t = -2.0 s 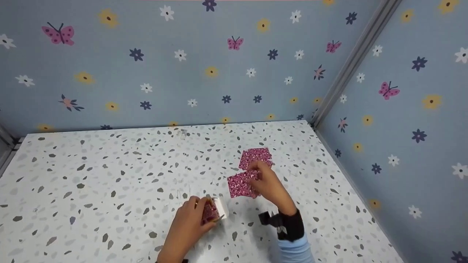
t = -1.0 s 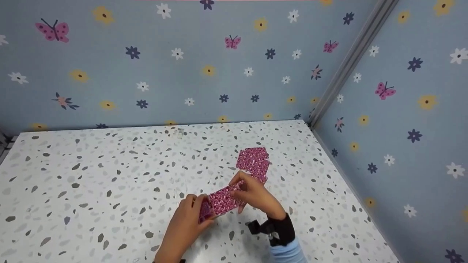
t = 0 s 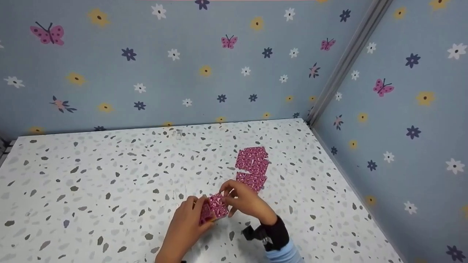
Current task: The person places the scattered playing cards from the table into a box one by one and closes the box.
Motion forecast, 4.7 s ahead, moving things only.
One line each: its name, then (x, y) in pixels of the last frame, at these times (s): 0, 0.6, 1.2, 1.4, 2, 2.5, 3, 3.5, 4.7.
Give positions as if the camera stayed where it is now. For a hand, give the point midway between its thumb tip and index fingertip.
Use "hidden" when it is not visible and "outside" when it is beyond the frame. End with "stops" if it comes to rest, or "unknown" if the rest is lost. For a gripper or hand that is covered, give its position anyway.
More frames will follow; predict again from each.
pink patterned playing card: (253, 182) (253, 182) (253, 182) (253, 182) (252, 182) (249, 185) (248, 190) (246, 191) (226, 197)
right hand: (216, 193) (211, 197) (210, 202) (227, 185) (254, 174) (252, 179) (250, 185) (250, 181) (228, 185)

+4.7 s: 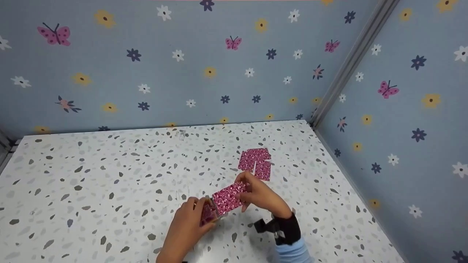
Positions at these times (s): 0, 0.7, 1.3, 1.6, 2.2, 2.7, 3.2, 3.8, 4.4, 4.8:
pink patterned playing card: (230, 198) (226, 201) (220, 205) (220, 205) (217, 208) stops
pink patterned playing card: (246, 182) (246, 182) (246, 182) (246, 182) (246, 182) (246, 182) (244, 186) (244, 185) (245, 194) (243, 201)
right hand: (231, 187) (224, 188) (218, 193) (220, 193) (213, 197) (214, 197) (236, 178) (239, 178) (238, 188) (239, 193)

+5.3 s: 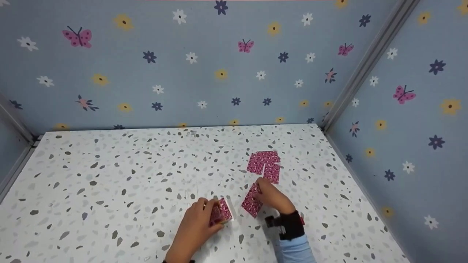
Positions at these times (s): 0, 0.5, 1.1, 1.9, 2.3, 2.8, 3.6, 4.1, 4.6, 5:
pink patterned playing card: (253, 201) (250, 193) (236, 200) (233, 203) (231, 202) (228, 204) (220, 209) hidden hidden hidden
right hand: (250, 189) (247, 180) (240, 186) (232, 192) (232, 187) (230, 188) (221, 203) (233, 189) (259, 175) (267, 169)

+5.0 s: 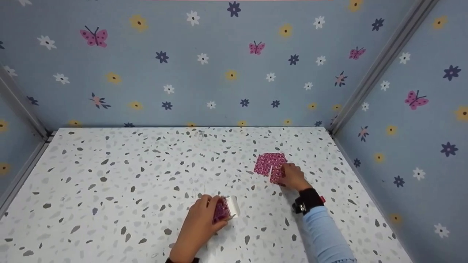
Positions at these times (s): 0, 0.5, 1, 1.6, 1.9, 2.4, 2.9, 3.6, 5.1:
pink patterned playing card: (277, 175) (278, 184) (276, 189) (263, 193) (257, 192) (248, 196) (242, 202) (236, 206) hidden
right hand: (274, 171) (276, 178) (275, 184) (261, 178) (257, 178) (251, 183) (245, 188) (235, 192) (239, 182)

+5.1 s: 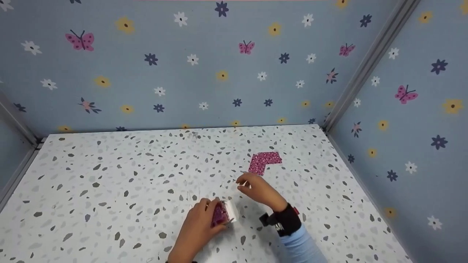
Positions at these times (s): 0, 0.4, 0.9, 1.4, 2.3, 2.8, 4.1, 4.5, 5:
pink patterned playing card: (270, 158) (270, 158) (265, 156) (263, 157) (275, 171) (279, 177) (261, 188) (254, 191) (241, 194)
right hand: (233, 183) (255, 169) (263, 155) (260, 153) (270, 164) (279, 165) (263, 172) (256, 176) (246, 181)

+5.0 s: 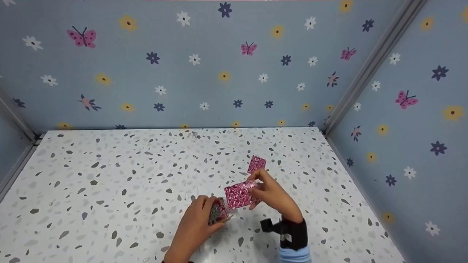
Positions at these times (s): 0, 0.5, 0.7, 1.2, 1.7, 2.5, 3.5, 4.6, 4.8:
pink patterned playing card: (241, 195) (235, 200) (233, 201) (230, 201) (228, 203) (219, 207) hidden hidden hidden
pink patterned playing card: (257, 165) (257, 165) (257, 165) (257, 165) (257, 165) (257, 165) (255, 165) (254, 172) (253, 176)
right hand: (245, 182) (239, 186) (235, 187) (229, 187) (227, 189) (223, 189) (249, 167) (250, 168) (249, 170)

